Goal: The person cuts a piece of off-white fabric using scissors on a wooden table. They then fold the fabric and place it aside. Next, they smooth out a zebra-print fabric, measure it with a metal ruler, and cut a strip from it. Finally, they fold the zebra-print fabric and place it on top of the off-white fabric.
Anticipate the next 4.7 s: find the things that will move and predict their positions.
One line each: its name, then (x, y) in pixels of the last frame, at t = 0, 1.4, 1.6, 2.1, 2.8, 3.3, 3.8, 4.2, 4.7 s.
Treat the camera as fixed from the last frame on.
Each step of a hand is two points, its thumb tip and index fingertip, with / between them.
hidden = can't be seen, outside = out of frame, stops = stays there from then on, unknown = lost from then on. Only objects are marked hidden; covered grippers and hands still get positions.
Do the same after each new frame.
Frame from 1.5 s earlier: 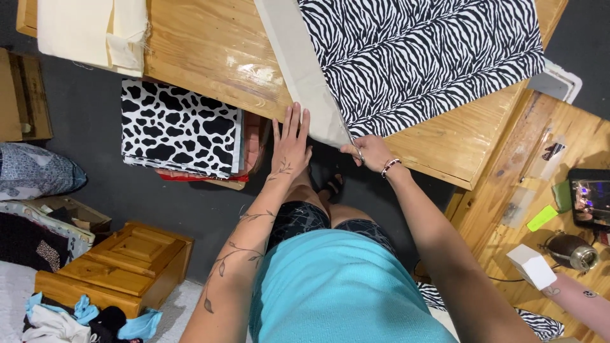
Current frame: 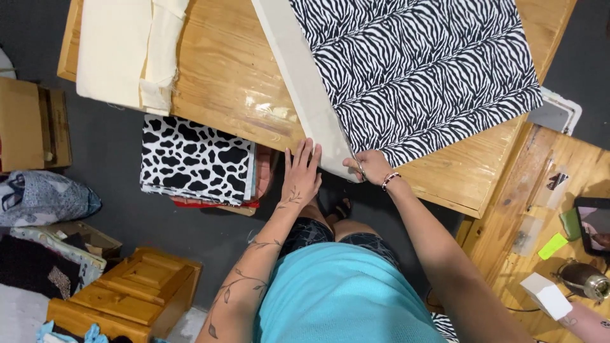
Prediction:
metal scissors: (356, 162) (346, 135) (342, 125) (336, 112) (333, 102) (329, 92) (325, 80) (325, 74) (323, 70)
off-white fabric strip: (305, 81) (298, 57) (298, 57) (295, 56) (294, 53) (293, 52) (290, 49) (294, 53) (294, 54)
left hand: (318, 173)/(319, 145) (320, 133)/(299, 79) (319, 133)/(298, 79) (319, 132)/(298, 77) (318, 130)/(297, 76) (317, 131)/(297, 77) (316, 130)/(297, 75) (305, 68)/(285, 26) (299, 69)/(276, 20)
right hand: (339, 159)/(358, 175) (328, 135)/(347, 152) (326, 124)/(345, 143) (320, 112)/(339, 131) (317, 105)/(337, 122) (310, 91)/(332, 110) (305, 79)/(328, 99) (307, 70)/(328, 93) (304, 69)/(326, 89)

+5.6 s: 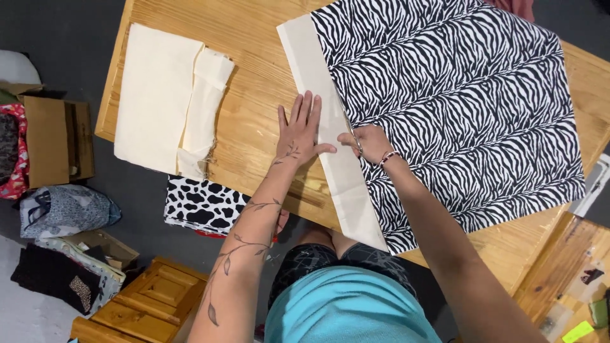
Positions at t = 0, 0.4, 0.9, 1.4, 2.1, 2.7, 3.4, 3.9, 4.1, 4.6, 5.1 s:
metal scissors: (354, 136) (349, 128) (346, 116) (342, 105) (338, 93) (336, 86) (329, 65) (324, 51) (322, 45) (334, 39) (344, 35)
off-white fabric strip: (334, 133) (334, 140) (333, 139) (334, 144) (333, 144) (335, 144) (334, 143) (335, 142) (335, 143) (337, 148) (333, 149)
left hand: (339, 146)/(318, 97) (319, 107)/(307, 73) (321, 114)/(300, 69) (318, 115)/(301, 67) (319, 115)/(301, 67) (319, 114)/(302, 67) (319, 115)/(302, 68) (320, 115)/(302, 67) (319, 115)/(302, 68) (314, 115)/(300, 77) (309, 109)/(300, 86)
right hand: (335, 136)/(355, 154) (331, 125)/(352, 147) (329, 116)/(350, 138) (325, 104)/(346, 127) (320, 94)/(342, 119) (317, 81)/(338, 105) (311, 65)/(335, 92) (307, 57)/(330, 82) (307, 53)/(329, 78) (322, 49)/(341, 79) (328, 49)/(347, 70)

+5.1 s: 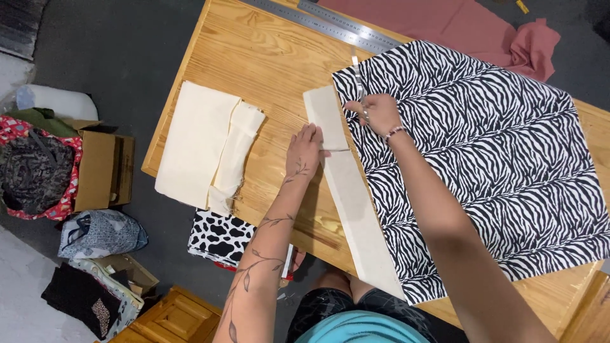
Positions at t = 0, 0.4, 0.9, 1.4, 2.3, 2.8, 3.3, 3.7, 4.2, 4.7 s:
metal scissors: (361, 93) (420, 134) (431, 184) (431, 184) (422, 187) (501, 192) (578, 159) (569, 175) stops
zebra-print fabric with off-white backing: (470, 168) (470, 168) (470, 168) (470, 168) (470, 168) (463, 185) (428, 199) (423, 201) (374, 207) (388, 209)
off-white fabric strip: (350, 191) (354, 221) (389, 233) (506, 221) hidden hidden hidden hidden hidden hidden
left hand: (329, 153)/(321, 133) (309, 171)/(313, 165) (381, 199)/(396, 193) (508, 280)/(523, 253) (424, 212)/(428, 165) (417, 249)/(414, 186) (402, 281)/(382, 242) (317, 181)/(292, 166) (336, 210)/(328, 186) (394, 285)/(394, 261)
right hand: (347, 105)/(364, 122) (422, 156)/(431, 169) (383, 265)/(388, 234) (500, 240)/(512, 227) (416, 205)/(427, 176) (520, 207)/(521, 198) (581, 182)/(602, 176) (446, 269)/(482, 258) (377, 248)/(402, 232) (423, 234)/(433, 231)

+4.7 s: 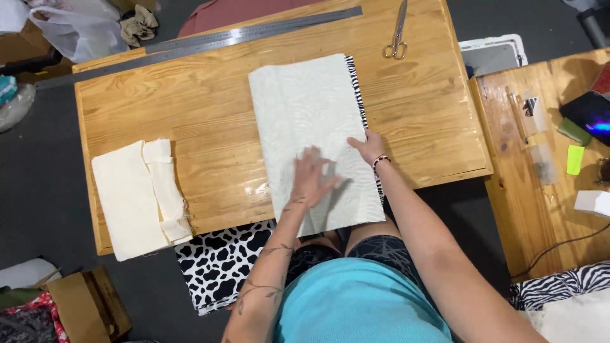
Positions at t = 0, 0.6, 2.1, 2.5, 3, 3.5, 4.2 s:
zebra-print fabric with off-white backing: (316, 143) (322, 144) (401, 167) (554, 228) outside outside (389, 294)
frayed off-white fabric pieces: (574, 322) (574, 322) (574, 322) (574, 322) (574, 322) outside (274, 321)
left hand: (341, 178)/(331, 163) (282, 162)/(269, 152) (392, 146)/(379, 103) (517, 197)/(495, 157) (574, 307)/(566, 290) (560, 323)/(539, 296) (263, 326)/(257, 299)
right hand: (352, 141)/(360, 135) (359, 142)/(375, 130) (446, 172)/(473, 144) outside outside outside (390, 336)/(398, 303)

